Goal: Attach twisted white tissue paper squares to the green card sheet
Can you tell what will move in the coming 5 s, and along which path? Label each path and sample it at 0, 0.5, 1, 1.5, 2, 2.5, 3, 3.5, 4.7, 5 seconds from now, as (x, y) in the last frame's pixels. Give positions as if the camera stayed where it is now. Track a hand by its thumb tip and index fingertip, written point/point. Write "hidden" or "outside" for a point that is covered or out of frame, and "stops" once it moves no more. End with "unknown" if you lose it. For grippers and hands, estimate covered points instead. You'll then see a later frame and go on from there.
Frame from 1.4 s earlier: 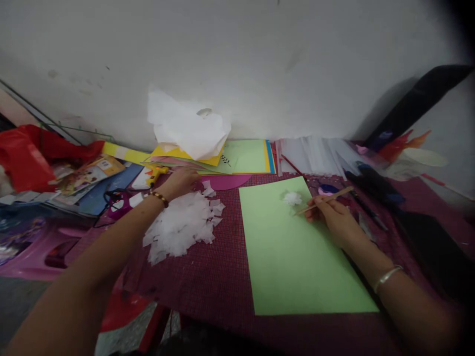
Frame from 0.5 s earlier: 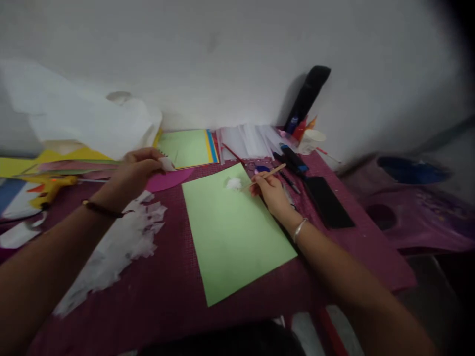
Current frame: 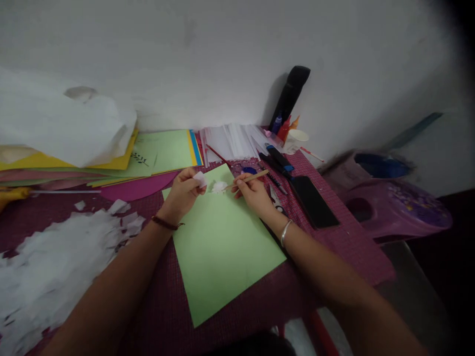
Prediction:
wooden stick: (249, 179) (246, 179) (239, 181) (246, 178) (246, 177) (251, 181) (241, 186) (235, 192) (242, 188) (245, 186)
white tissue paper square: (200, 179) (203, 187) (210, 185) (218, 186) (219, 190) (223, 189) (221, 188) (217, 189) hidden hidden
left hand: (203, 182)/(196, 182) (205, 183)/(201, 182) (210, 185)/(208, 186) (215, 187)/(215, 190) (220, 192)/(221, 193) (220, 190)/(219, 186) (217, 186)/(216, 186) (214, 185)/(212, 186) (77, 210)/(79, 211) unknown
right hand: (236, 180)/(236, 182) (233, 181)/(233, 184) (229, 182)/(227, 184) (235, 178)/(235, 182) (236, 177)/(234, 180) (240, 180)/(237, 183) (232, 189)/(226, 192) (231, 194)/(225, 197) (228, 192)/(230, 196) (230, 190)/(229, 193)

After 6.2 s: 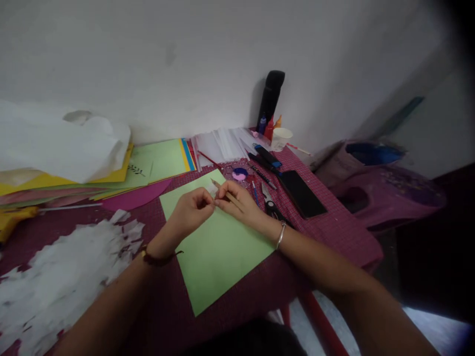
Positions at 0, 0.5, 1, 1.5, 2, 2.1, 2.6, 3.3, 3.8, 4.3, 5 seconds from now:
wooden stick: (224, 192) (223, 189) (224, 187) (235, 184) (233, 186) (239, 183) (233, 184) (234, 185) (229, 190) stops
white tissue paper square: (215, 203) (215, 203) (214, 198) (190, 191) (192, 191) (194, 191) (193, 189) (193, 191) (194, 191) (195, 192) (205, 195)
left hand: (216, 206)/(210, 208) (215, 205)/(209, 203) (216, 200)/(212, 202) (192, 190)/(188, 190) (194, 192)/(191, 192) (194, 192)/(193, 191) (195, 191)/(191, 187) (194, 191)/(192, 193) (195, 192)/(193, 194) (196, 194)/(195, 195) (200, 199)/(204, 199)
right hand: (215, 203)/(222, 199) (217, 199)/(223, 196) (218, 197)/(224, 194) (222, 185)/(221, 192) (226, 187)/(224, 190) (227, 184)/(226, 187) (224, 186)/(222, 189) (224, 186)/(222, 189) (221, 193)/(216, 195) stops

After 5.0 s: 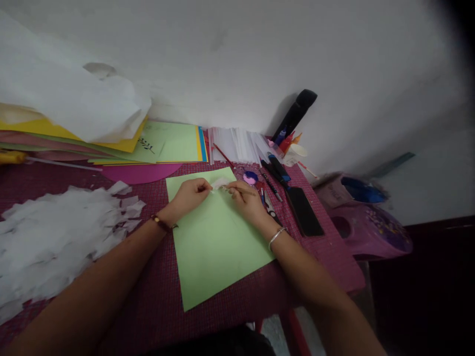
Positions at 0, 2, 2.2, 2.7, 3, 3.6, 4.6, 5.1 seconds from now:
wooden stick: (240, 191) (254, 184) (246, 188) (244, 188) (244, 188) (242, 193) (154, 209) (155, 210)
white tissue paper square: (120, 188) (120, 188) (120, 188) (121, 188) (121, 188) (165, 193) (136, 214) (140, 218)
left hand: (208, 192)/(211, 193) (213, 177)/(214, 181) (195, 174)/(196, 179) (117, 190)/(112, 190) (122, 190)/(111, 191) (165, 191)/(160, 197) (129, 214)/(129, 222) (141, 214)/(136, 217)
right hand: (233, 190)/(226, 190) (243, 181)/(239, 185) (234, 187)/(232, 192) (233, 189)/(230, 193) (232, 188)/(230, 193) (224, 193)/(222, 191) (134, 210)/(154, 207) (137, 216)/(150, 211)

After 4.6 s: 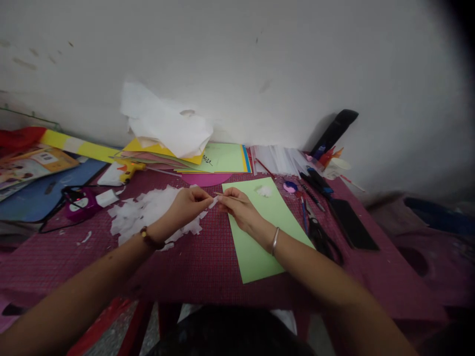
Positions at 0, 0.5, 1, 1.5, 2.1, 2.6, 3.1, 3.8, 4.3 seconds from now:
wooden stick: (227, 199) (229, 199) (226, 208) (290, 187) (288, 187) (292, 185) (285, 190) (285, 193) (290, 190)
white tissue paper square: (214, 202) (217, 205) (171, 174) (264, 177) (258, 197) (267, 190) (266, 191) (265, 189) hidden
left hand: (213, 201)/(211, 206) (221, 200)/(216, 203) (176, 172)/(172, 173) (264, 176)/(259, 175) (257, 196)/(258, 197) (263, 192)/(262, 192) (262, 190)/(262, 191) (260, 185)/(259, 188) unknown
right hand: (218, 198)/(226, 198) (219, 201)/(225, 200) (222, 210)/(222, 209) (281, 186)/(281, 189) (279, 185)/(277, 187) (284, 183)/(283, 184) (278, 189)/(274, 193) (279, 192)/(273, 192) (280, 189)/(279, 193)

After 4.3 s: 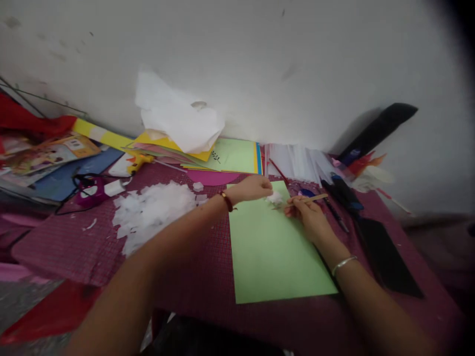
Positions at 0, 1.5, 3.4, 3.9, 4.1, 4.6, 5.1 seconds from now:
white tissue paper square: hidden (270, 195) (277, 197) (279, 203) (279, 206) (277, 203) (277, 198)

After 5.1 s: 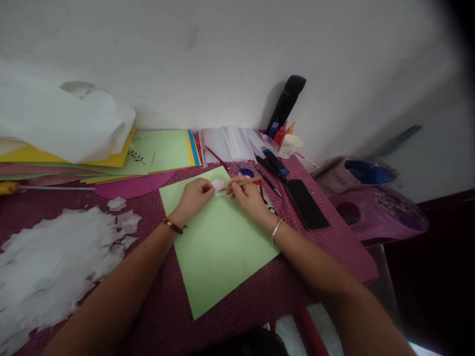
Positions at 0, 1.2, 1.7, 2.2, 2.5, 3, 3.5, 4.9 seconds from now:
wooden stick: (240, 184) (244, 181) (238, 186) (237, 186) (237, 187) (244, 179) (239, 180) (229, 196)
white tissue paper square: hidden hidden hidden (119, 204) (107, 193) (200, 171) (211, 185) (215, 186)
left hand: (211, 190)/(211, 193) (205, 186)/(208, 185) (137, 200)/(141, 199) (120, 206)/(113, 210) (106, 196)/(105, 199) (202, 175)/(198, 172) (210, 188)/(208, 190) (214, 181)/(207, 192)
right hand: (232, 184)/(229, 187) (237, 179)/(233, 185) (227, 186)/(226, 193) (225, 187)/(225, 194) (226, 186)/(226, 193) (232, 182)/(232, 186) (230, 180)/(230, 181) (225, 199)/(218, 198)

